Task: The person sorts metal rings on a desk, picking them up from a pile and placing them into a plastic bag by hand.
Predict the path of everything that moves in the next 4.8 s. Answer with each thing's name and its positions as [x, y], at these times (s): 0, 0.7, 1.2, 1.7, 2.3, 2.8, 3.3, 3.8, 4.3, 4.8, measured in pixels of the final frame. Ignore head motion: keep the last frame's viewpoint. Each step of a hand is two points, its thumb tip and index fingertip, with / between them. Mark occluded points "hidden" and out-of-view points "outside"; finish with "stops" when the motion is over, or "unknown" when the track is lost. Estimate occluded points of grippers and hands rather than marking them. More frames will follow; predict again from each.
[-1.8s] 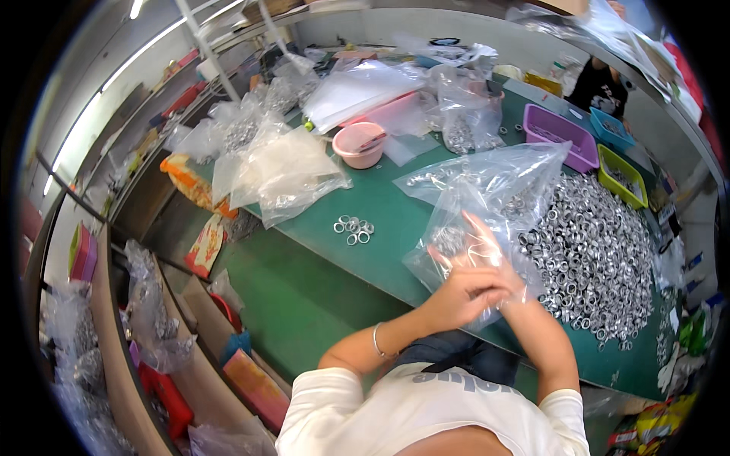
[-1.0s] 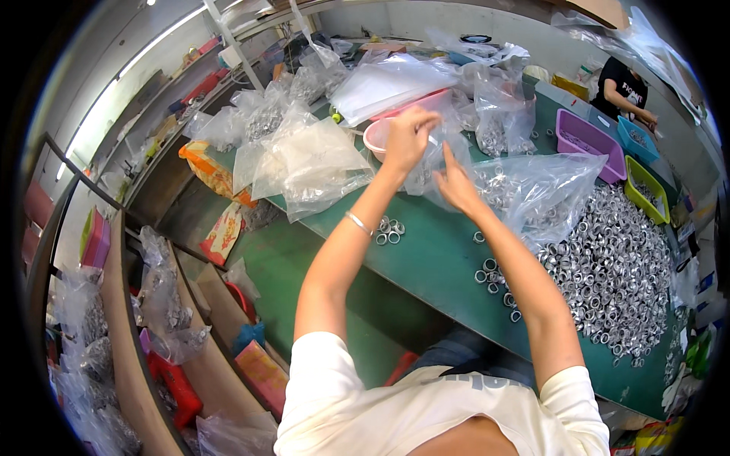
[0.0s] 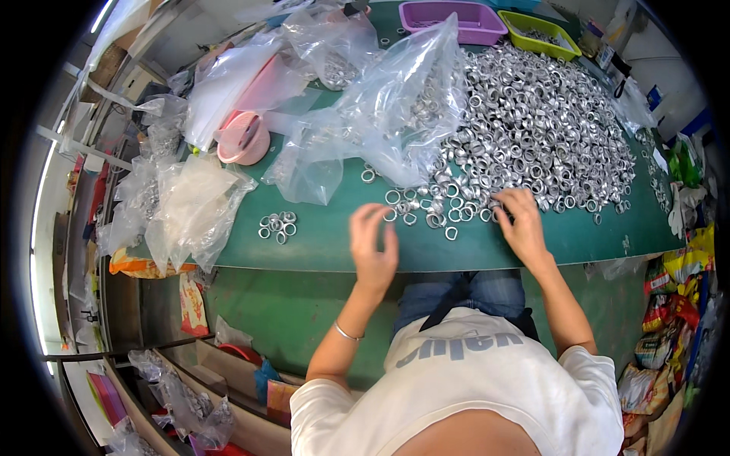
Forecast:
left hand: [388, 226]/[388, 208] [373, 336]/[371, 335] [388, 348]/[388, 351] [389, 333]/[391, 335] [537, 247]/[543, 228] [556, 223]/[562, 201] [562, 171]/[563, 155] [564, 206]/[570, 183] [551, 234]/[560, 212] [557, 248]/[566, 221]
right hand: [497, 211]/[496, 199] [532, 324]/[527, 330] [519, 353]/[514, 358] [527, 304]/[523, 310] [571, 211]/[577, 198] [575, 216]/[581, 206] [591, 187]/[592, 178] [583, 205]/[590, 202] [598, 205]/[600, 195] [579, 228]/[585, 213]

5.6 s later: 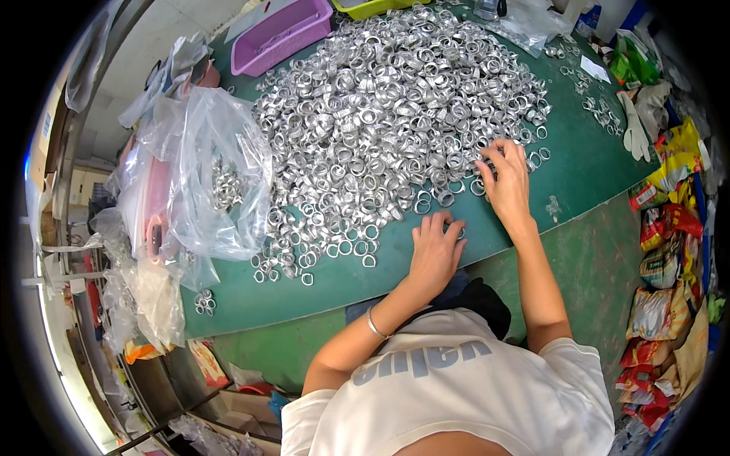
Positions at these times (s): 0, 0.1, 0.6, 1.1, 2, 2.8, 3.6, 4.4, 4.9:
left hand: [460, 246]/[463, 224] [456, 249]/[457, 227] [464, 246]/[467, 222] [457, 194]/[456, 168] [370, 217]/[365, 195] [359, 213]/[358, 200] [414, 222]/[414, 203] [461, 150]/[460, 139] [450, 178]/[447, 167]
right hand: [482, 165]/[486, 153] [483, 176]/[487, 166] [472, 174]/[473, 161] [512, 172]/[513, 164] [464, 176]/[467, 164] [496, 182]/[491, 168] [502, 158]/[503, 153] [481, 210]/[485, 204] [457, 177]/[456, 163]

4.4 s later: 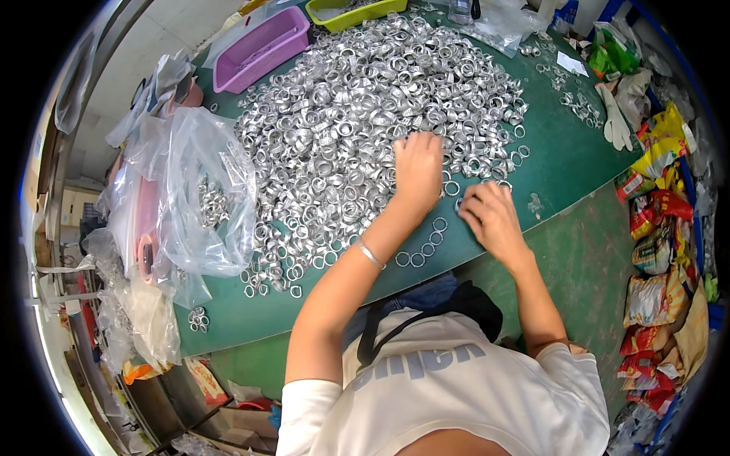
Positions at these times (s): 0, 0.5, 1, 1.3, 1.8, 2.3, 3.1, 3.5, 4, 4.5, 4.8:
small clear plastic bag: [186, 285] [186, 285] [186, 285] [186, 285] [186, 285] [186, 285] [186, 285] [186, 285] [186, 285] [167, 251] [184, 278]
handful of silver metal rings: [429, 247] [429, 247] [429, 247] [429, 247] [423, 248] [405, 259] [399, 314] [271, 318] [182, 261] hidden hidden
left hand: [442, 154]/[440, 143] [431, 183]/[427, 172] [360, 188]/[356, 181] [358, 207]/[349, 192] [420, 256]/[408, 234] [408, 263]/[442, 265] [418, 294]/[428, 299] [288, 283]/[299, 276] [176, 256]/[181, 250] [149, 266]/[151, 247] [163, 278]/[163, 269]
right hand: [465, 213]/[468, 206] [438, 181]/[437, 167] [464, 201]/[467, 194] [470, 215]/[469, 201] [444, 254]/[436, 220] [429, 282]/[411, 252] [429, 305]/[424, 302] [433, 261]/[427, 259] [429, 253]/[424, 250] [430, 257]/[425, 254] [457, 236]/[457, 226]

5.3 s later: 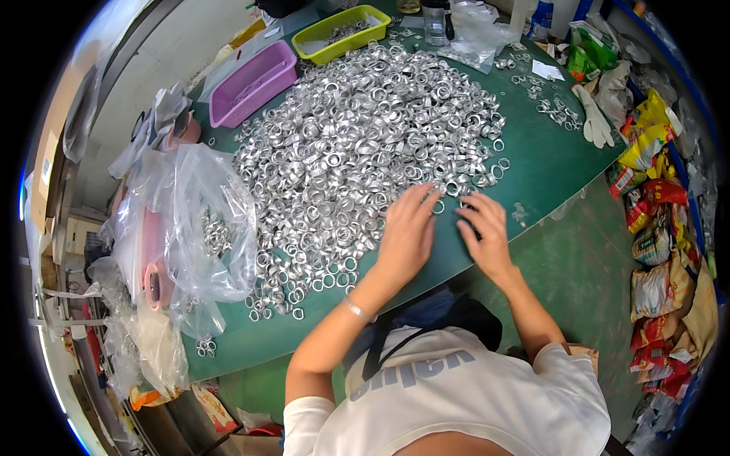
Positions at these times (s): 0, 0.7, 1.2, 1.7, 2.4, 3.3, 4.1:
handful of silver metal rings: hidden [457, 241] [438, 240] [435, 250] [426, 259] [408, 256] [429, 252]
left hand: [433, 221]/[436, 191] [453, 232]/[458, 205] [441, 251]/[448, 240] [438, 257]/[436, 224] [424, 269]/[429, 252] [412, 269]/[422, 252] [432, 265]/[432, 245]
right hand: [466, 220]/[466, 207] [467, 243]/[466, 236] [487, 155]/[492, 147] [458, 221]/[459, 214] [487, 198]/[489, 180] [480, 199]/[481, 192] [457, 216]/[458, 212]

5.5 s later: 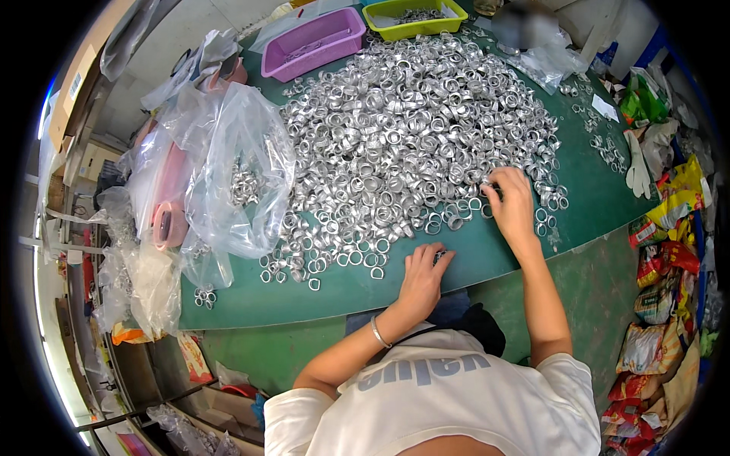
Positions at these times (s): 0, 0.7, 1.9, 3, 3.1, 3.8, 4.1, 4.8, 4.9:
handful of silver metal rings: [439, 255] hidden [455, 252] [450, 255] [451, 252] [439, 255] stops
left hand: [432, 273]/[452, 252] [456, 263]/[458, 246] [456, 265]/[463, 246] [450, 263]/[452, 243] [440, 223]/[441, 202] [427, 236]/[426, 222] [422, 234]/[422, 226] [427, 220]/[426, 214] [425, 221]/[426, 214]
right hand: [484, 187]/[490, 181] [473, 149]/[473, 128] [472, 184]/[473, 162] [471, 218]/[474, 214] [468, 251]/[469, 246] [456, 229]/[451, 211] [498, 211]/[496, 195] [439, 220]/[435, 204] [439, 213]/[437, 202]

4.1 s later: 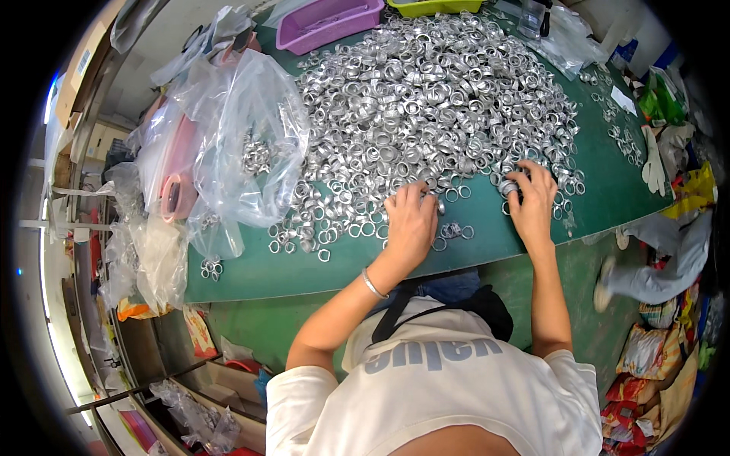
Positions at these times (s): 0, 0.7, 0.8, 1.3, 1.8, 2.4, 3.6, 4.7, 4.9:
small clear plastic bag: [216, 233] [216, 233] [216, 233] [216, 233] [216, 233] [216, 233] [204, 203] [216, 230] [216, 230]
handful of silver metal rings: [453, 233] [453, 233] [453, 233] [453, 232] [437, 237] [429, 286] hidden hidden hidden
left hand: [436, 210]/[436, 201] [441, 196]/[440, 189] [440, 196]/[440, 189] [436, 229]/[438, 222] [435, 282]/[449, 284] [435, 271]/[454, 269] [178, 209]/[181, 193] [409, 208]/[417, 187] [411, 219]/[421, 196]
right hand: [513, 191]/[512, 174] [453, 195]/[451, 179] [454, 189]/[453, 177] [477, 214]/[471, 205] [439, 260]/[430, 230] [431, 313]/[425, 305] [446, 247]/[439, 243] [480, 192]/[481, 180] [500, 178]/[501, 164]

